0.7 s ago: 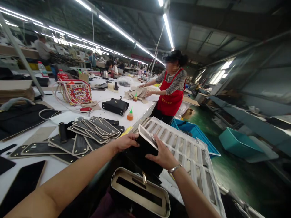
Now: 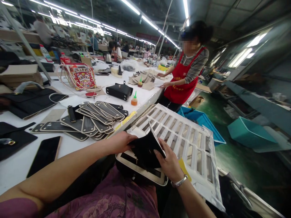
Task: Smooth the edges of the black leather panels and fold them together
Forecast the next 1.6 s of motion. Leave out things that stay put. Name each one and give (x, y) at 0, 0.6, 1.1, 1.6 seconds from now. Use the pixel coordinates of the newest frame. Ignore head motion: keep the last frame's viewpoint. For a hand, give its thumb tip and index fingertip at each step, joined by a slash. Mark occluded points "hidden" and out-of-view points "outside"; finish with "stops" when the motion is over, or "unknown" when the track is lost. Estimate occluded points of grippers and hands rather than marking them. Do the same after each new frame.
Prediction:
black leather insert with white-rimmed base: (148, 147) (145, 162) (136, 160) (137, 159)
black handbag shell with beige lining: (140, 173) (138, 176) (129, 172) (128, 172)
left hand: (133, 146)/(138, 145) (134, 157)/(133, 159) (122, 153)/(122, 144) (118, 150)/(123, 144)
right hand: (156, 150)/(158, 138) (160, 178)/(152, 154) (144, 173)/(140, 156) (145, 172)/(141, 157)

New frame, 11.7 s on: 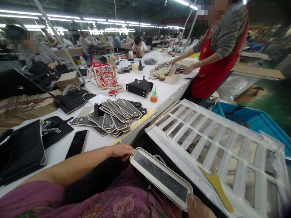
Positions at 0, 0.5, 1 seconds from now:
left hand: (137, 151)/(131, 156) (138, 157)/(130, 155) (155, 187)/(163, 180)

